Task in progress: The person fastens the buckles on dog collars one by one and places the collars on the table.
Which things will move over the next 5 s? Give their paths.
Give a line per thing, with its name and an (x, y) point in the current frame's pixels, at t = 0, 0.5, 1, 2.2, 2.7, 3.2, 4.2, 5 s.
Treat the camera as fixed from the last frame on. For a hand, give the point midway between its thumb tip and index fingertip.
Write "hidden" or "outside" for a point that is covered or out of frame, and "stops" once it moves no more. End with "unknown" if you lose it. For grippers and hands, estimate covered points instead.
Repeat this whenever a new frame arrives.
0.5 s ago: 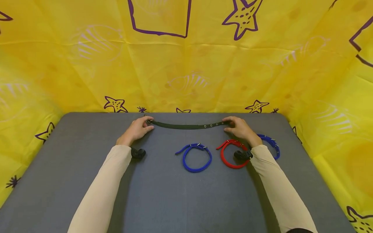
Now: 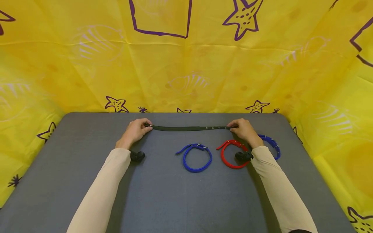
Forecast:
dark green dog collar: (189, 129) (188, 132) (188, 140) (193, 160) (194, 180) (196, 185) (198, 187) (195, 189)
left hand: (149, 127) (147, 128) (146, 126) (145, 129) (159, 142) (172, 147) (172, 148) (182, 155)
right hand: (228, 128) (229, 129) (227, 129) (239, 136) (228, 140) (213, 149) (201, 155) (194, 159)

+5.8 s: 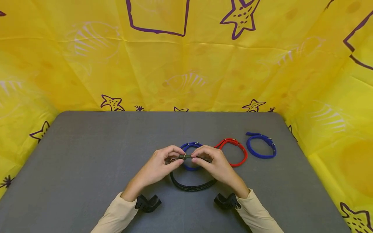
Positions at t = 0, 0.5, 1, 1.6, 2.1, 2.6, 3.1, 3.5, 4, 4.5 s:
left hand: (182, 159) (183, 162) (179, 158) (182, 161) (178, 163) (179, 161) (182, 162) (179, 161) (168, 161) (179, 164)

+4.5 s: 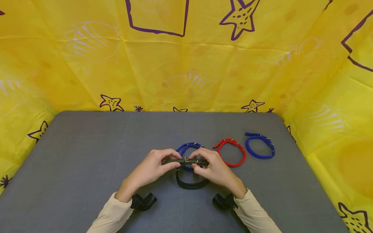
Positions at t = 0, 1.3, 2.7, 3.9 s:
left hand: (179, 163) (182, 165) (176, 168) (178, 172)

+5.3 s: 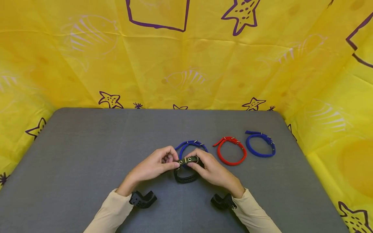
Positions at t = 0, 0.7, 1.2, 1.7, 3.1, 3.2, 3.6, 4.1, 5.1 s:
left hand: (176, 164) (179, 167) (179, 164) (183, 162) (181, 168) (182, 166) (184, 164) (186, 166) (183, 163)

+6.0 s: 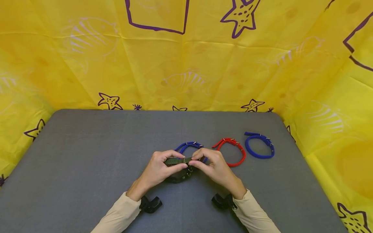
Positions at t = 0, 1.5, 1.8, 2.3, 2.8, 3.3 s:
left hand: (183, 164) (179, 158) (178, 160) (175, 162) (169, 159) unknown
right hand: (190, 166) (185, 159) stops

